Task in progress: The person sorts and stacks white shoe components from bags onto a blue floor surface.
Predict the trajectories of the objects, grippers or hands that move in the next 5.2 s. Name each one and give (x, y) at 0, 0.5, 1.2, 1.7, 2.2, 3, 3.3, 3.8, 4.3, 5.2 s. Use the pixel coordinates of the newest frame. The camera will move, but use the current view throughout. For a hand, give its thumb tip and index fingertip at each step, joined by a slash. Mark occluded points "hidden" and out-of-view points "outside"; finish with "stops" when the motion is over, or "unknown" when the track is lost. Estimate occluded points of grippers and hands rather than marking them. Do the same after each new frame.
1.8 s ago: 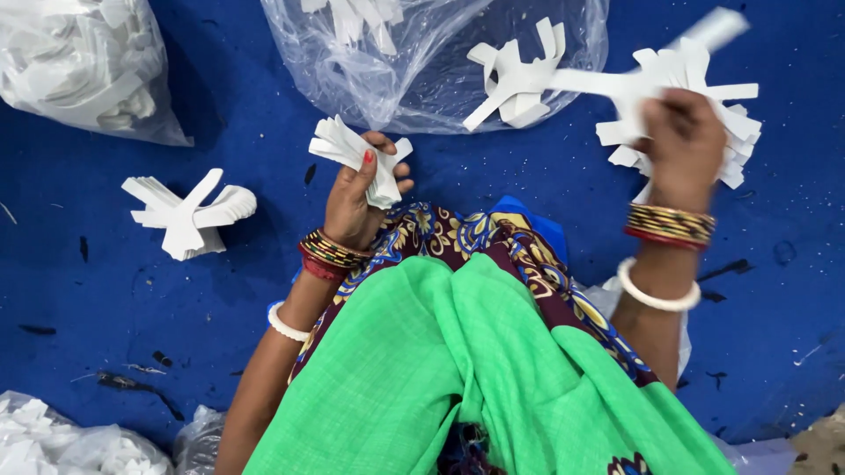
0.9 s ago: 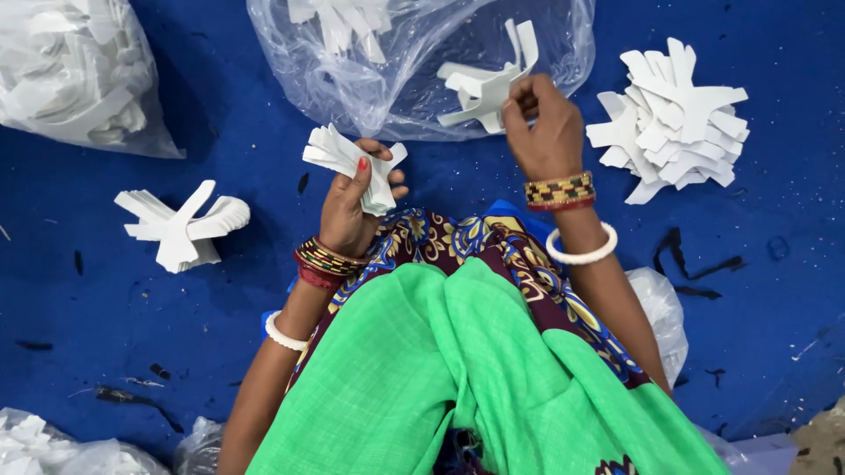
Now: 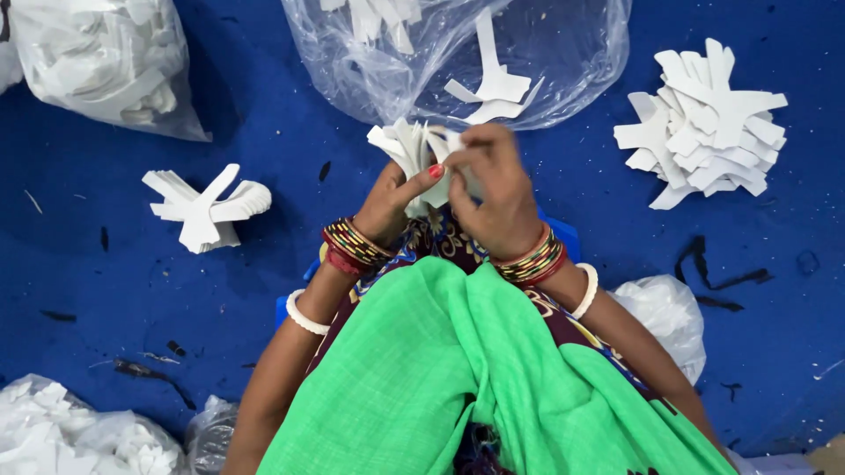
stack of white Y-shaped shoe pieces: (416, 158) (402, 147) (387, 146) (449, 169) (415, 147) (398, 153) (397, 156) (395, 158) (384, 156) (382, 153)
white Y-shaped shoe piece: (446, 145) (481, 160) (661, 184) (511, 191) (487, 161) (412, 155) hidden hidden hidden hidden
white Y-shaped shoe piece: hidden hidden hidden hidden hidden (657, 145) (757, 123) (732, 102) stops
left hand: (435, 171)/(444, 155) (428, 155)/(437, 137) (418, 168)/(424, 143) (473, 190)/(492, 167) (448, 178)/(454, 141) (413, 149)/(421, 148) (411, 152)/(416, 148) (402, 151)/(413, 149) (393, 149)/(407, 146) (400, 145)/(413, 137)
right hand: (455, 178)/(452, 160) (493, 153)/(498, 119) (664, 151)/(676, 65) (528, 150)/(540, 77) (697, 135)/(733, 85) (651, 130)/(626, 118) (739, 136)/(763, 123) (710, 153)/(775, 135) (642, 124)/(684, 88) (500, 90)/(499, 64)

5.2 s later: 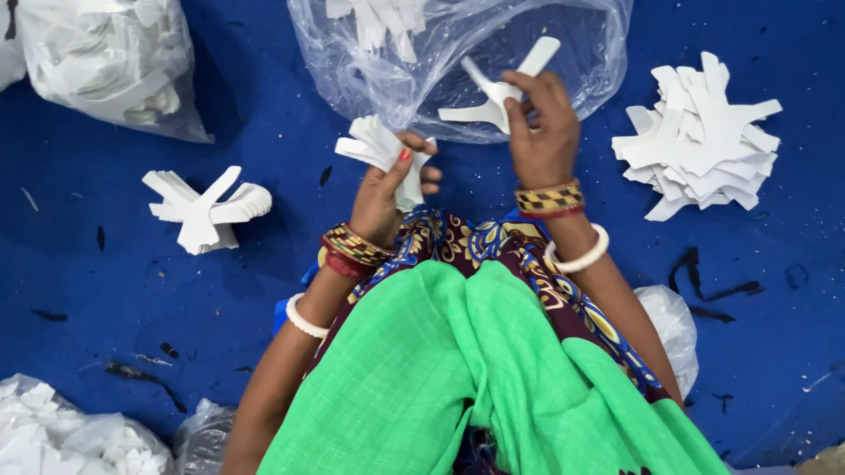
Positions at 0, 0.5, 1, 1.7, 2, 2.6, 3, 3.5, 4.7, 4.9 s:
stack of white Y-shaped shoe pieces: (389, 158) (415, 152) (424, 157) (372, 158) (398, 152) (399, 174) (367, 191) (346, 195) (296, 28) (343, 105)
white Y-shaped shoe piece: (503, 94) (431, 144) (435, 153) (380, 157) hidden hidden hidden hidden hidden hidden
white Y-shaped shoe piece: (491, 116) (491, 116) (491, 116) (497, 100) (448, 212) (413, 181) (375, 196) hidden hidden hidden
open clear plastic bag of white pieces: (454, 55) (454, 55) (454, 55) (454, 55) (454, 55) (454, 55) (454, 55) outside outside (480, 21)
left hand: (407, 152)/(420, 144) (431, 145)/(441, 116) (409, 138)/(441, 133) (360, 138)/(385, 147) (389, 141)/(422, 137) (388, 165)/(429, 155) (358, 175)/(372, 192) (340, 181)/(357, 198) (306, 9)/(328, 12) (355, 88)/(367, 81)
right hand: (507, 101)/(507, 76) (448, 161)/(447, 132) (441, 162)/(454, 127) (511, 130)/(508, 123) (498, 200)/(483, 198) (446, 169)/(438, 161) (486, 83)/(478, 71) outside (546, 68)/(499, 63) (558, 102)/(500, 61)

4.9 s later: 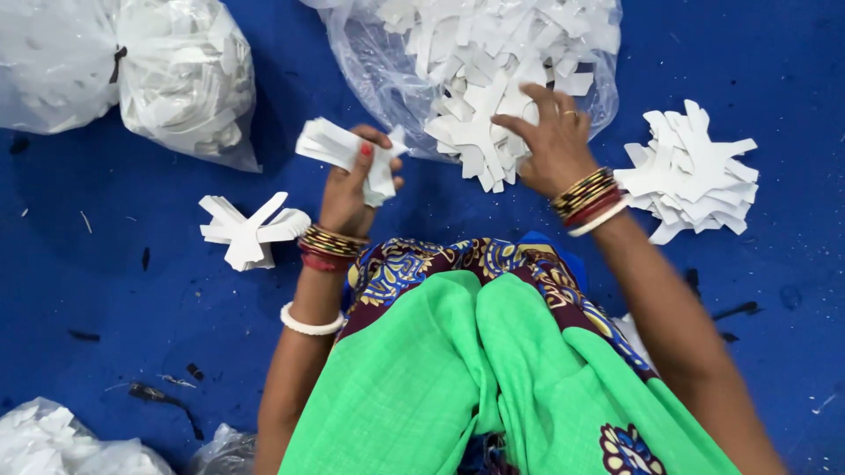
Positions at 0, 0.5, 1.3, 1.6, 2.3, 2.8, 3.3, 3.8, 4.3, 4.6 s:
stack of white Y-shaped shoe pieces: (357, 156) (346, 167) (395, 185) (394, 179) (390, 182) (389, 182) (377, 183) (365, 185) (401, 186) (412, 191)
white Y-shaped shoe piece: hidden hidden hidden hidden (485, 112) (708, 174) (694, 178) stops
white Y-shaped shoe piece: hidden hidden hidden hidden hidden hidden (468, 171) (466, 166) (549, 162) (531, 184)
left hand: (368, 142)/(378, 137) (354, 158)/(366, 156) (408, 173)/(421, 175) (405, 167)/(419, 170) (406, 171)/(420, 176) (399, 173)/(409, 172) (390, 173)/(401, 173) (377, 174)/(390, 174) (416, 177)/(428, 178) (425, 186)/(437, 181)
right hand: (542, 159)/(491, 124) (536, 153)/(554, 155) (503, 141)/(524, 93) (552, 131)/(562, 112) (527, 130)/(523, 96) (742, 183)/(733, 156) (514, 153)/(506, 141) (498, 169)/(484, 153) (562, 174)/(558, 157) (547, 183)/(538, 171)

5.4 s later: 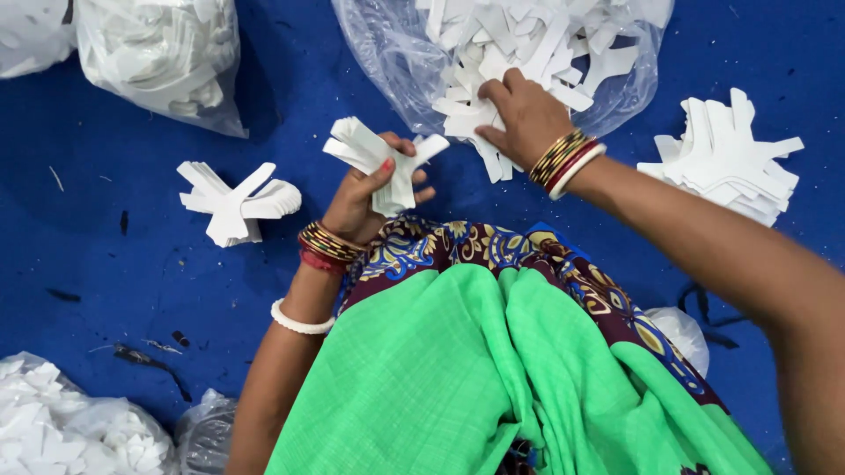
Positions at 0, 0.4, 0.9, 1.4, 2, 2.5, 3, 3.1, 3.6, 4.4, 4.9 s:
stack of white Y-shaped shoe pieces: (385, 165) (388, 163) (389, 163) (423, 175) (406, 170) (391, 162) (374, 157) (372, 156) (378, 156) stops
white Y-shaped shoe piece: (475, 119) (476, 126) (483, 133) (439, 177) (418, 171) hidden hidden hidden hidden hidden hidden
white Y-shaped shoe piece: hidden (520, 81) (520, 81) (520, 81) (520, 80) (724, 152) (744, 155) stops
white Y-shaped shoe piece: hidden hidden hidden hidden hidden hidden (483, 134) (481, 133) (494, 121) (490, 122) (499, 126)
left hand: (396, 171)/(400, 143) (394, 155)/(400, 141) (399, 155)/(406, 141) (405, 174)/(448, 143) (413, 167)/(422, 143) (397, 160)/(404, 135) (379, 149)/(392, 131) (376, 150)/(388, 131) (382, 153)/(394, 131) (383, 145)/(394, 124) (388, 146)/(400, 123)
right hand: (479, 128)/(484, 95) (489, 154)/(497, 110) (493, 161)/(509, 143) (480, 171)/(466, 156) (522, 109)/(547, 96) (737, 173)/(757, 143) (495, 145)/(497, 126) (492, 145)/(490, 120) (502, 142)/(509, 127) (503, 136)/(516, 122) (516, 118)/(515, 106)

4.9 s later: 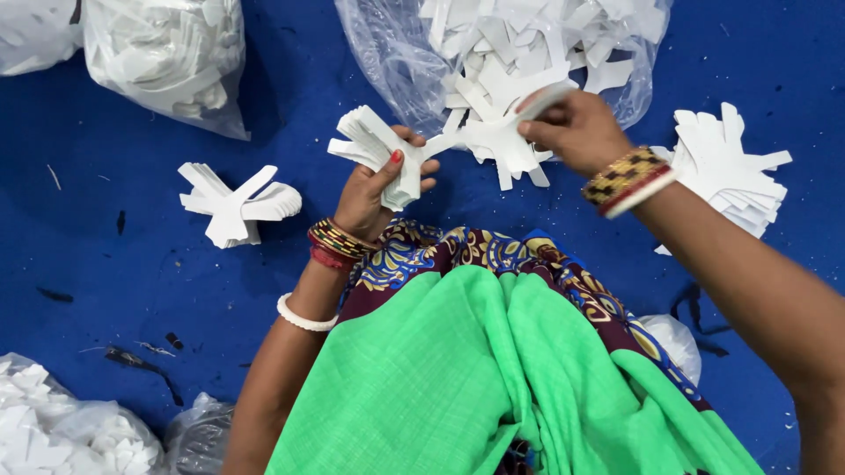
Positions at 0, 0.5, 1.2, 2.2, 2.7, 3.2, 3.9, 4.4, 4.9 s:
stack of white Y-shaped shoe pieces: (392, 160) (426, 151) (373, 118) (421, 134) (403, 133) (390, 134) stops
white Y-shaped shoe piece: (506, 136) (465, 142) (389, 115) hidden hidden hidden hidden hidden hidden
white Y-shaped shoe piece: hidden hidden (526, 103) (581, 151) (577, 110) hidden hidden hidden hidden
white Y-shaped shoe piece: hidden hidden hidden hidden hidden hidden (721, 151) (750, 169) (750, 169)
left hand: (398, 153)/(409, 131) (436, 143)/(452, 121) (373, 109)/(373, 84) (433, 132)/(444, 105) (410, 127)/(416, 103) (397, 128)/(402, 103) stops
right hand: (522, 129)/(521, 118) (493, 141)/(499, 128) (523, 123)/(516, 100) (588, 117)/(578, 101) (590, 124)/(599, 110) (571, 81)/(574, 75) (702, 131)/(705, 128) (500, 144)/(515, 123) (509, 141)/(521, 123)

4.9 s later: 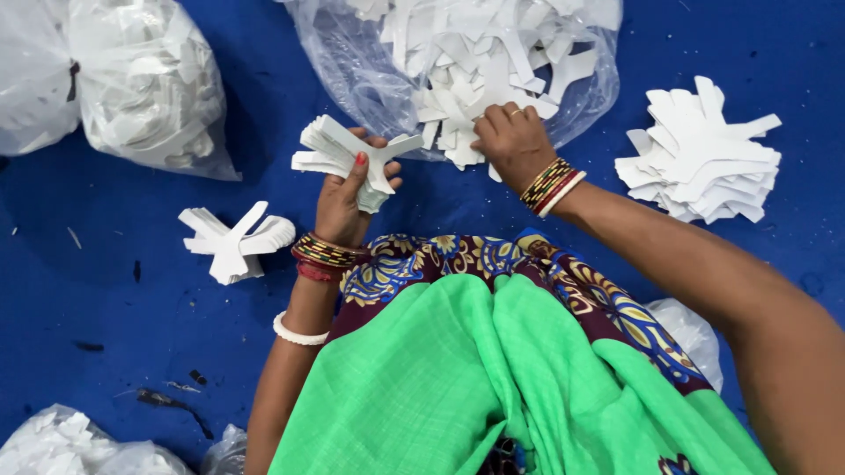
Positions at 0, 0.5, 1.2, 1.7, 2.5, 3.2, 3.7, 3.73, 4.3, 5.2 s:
stack of white Y-shaped shoe pieces: (357, 162) (366, 161) (356, 159) (363, 161) (384, 186) (363, 173) (369, 174) (370, 174) (375, 175) (365, 170)
white Y-shaped shoe piece: (482, 116) (542, 119) (706, 131) (706, 131) (706, 131) (706, 131) (706, 131) (706, 131) (706, 131) hidden
white Y-shaped shoe piece: hidden hidden (472, 130) (443, 119) (398, 205) (373, 174) hidden hidden hidden hidden
white Y-shaped shoe piece: hidden hidden hidden hidden (469, 93) (492, 91) (495, 76) (492, 86) (391, 176) hidden
left hand: (361, 156)/(363, 134) (369, 158)/(368, 134) (358, 153)/(360, 129) (367, 154)/(370, 132) (379, 182)/(413, 178) (360, 167)/(372, 150) (373, 172)/(380, 154) (375, 172)/(381, 152) (379, 166)/(390, 150) (373, 166)/(368, 148)
right hand: (475, 148)/(482, 130) (565, 135)/(562, 123) (479, 149)/(490, 128) (444, 140)/(464, 117) (428, 205)/(413, 200) (513, 105)/(525, 82) (498, 99)/(499, 84) (497, 98)/(499, 84) (437, 174)/(436, 158) (708, 138)/(723, 122)

